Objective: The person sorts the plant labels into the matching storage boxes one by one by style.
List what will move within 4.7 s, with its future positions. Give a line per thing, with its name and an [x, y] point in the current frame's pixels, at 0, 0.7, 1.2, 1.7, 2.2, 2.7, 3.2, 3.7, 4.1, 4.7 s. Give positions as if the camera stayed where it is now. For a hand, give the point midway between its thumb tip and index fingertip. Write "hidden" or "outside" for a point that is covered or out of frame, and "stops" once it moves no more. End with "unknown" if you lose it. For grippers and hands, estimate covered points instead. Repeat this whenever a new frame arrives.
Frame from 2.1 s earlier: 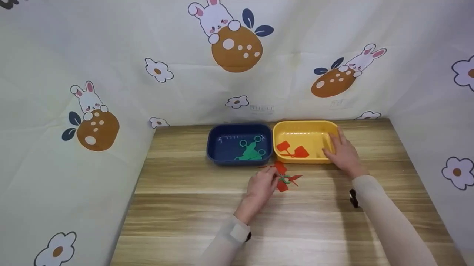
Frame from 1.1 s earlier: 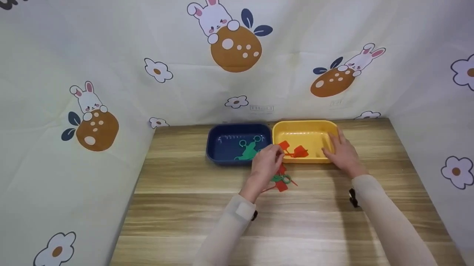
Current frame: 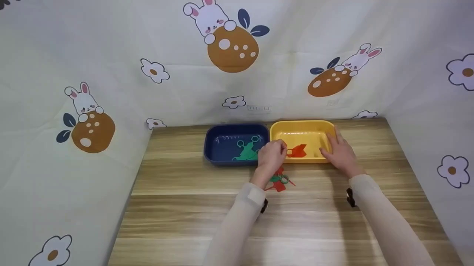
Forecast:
red T-shaped plant label: [299, 148] [287, 153] [291, 153] [294, 153] stops
left hand: [282, 152] [277, 155] [278, 153] [282, 156] [279, 153] [269, 153] [264, 160] [265, 166] [268, 173] [269, 173]

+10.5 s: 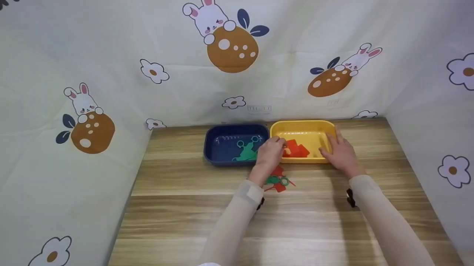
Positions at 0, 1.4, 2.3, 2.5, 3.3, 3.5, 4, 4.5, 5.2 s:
left hand: [281, 149] [288, 151] [273, 157] [268, 160] [256, 183] [257, 187] [261, 193] stops

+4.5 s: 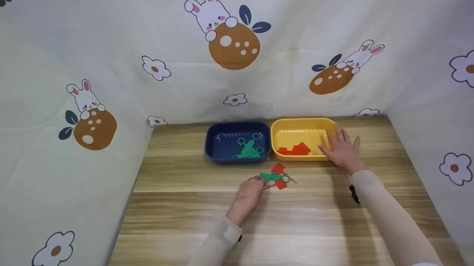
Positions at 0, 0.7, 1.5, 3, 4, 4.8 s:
red T-shaped plant label: [281, 184] [281, 187] [278, 196] [293, 147] [296, 150] hidden
left hand: [259, 191] [260, 191] [257, 192] [272, 159] [278, 151] [284, 160]

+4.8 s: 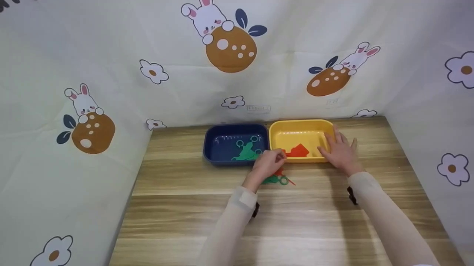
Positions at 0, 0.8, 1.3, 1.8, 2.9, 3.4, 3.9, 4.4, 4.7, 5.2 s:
red T-shaped plant label: [279, 173] [279, 173] [282, 173] [281, 174] [283, 172] [286, 172] [292, 162] [293, 152] stops
left hand: [283, 162] [282, 174] [280, 175] [278, 175] [281, 171] [283, 172] [288, 161] [289, 153] stops

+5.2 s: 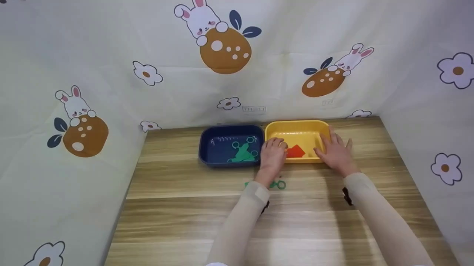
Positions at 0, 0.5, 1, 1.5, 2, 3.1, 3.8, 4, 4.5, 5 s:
left hand: [283, 151] [265, 144] [244, 145] [225, 146] [213, 144] [212, 145] unknown

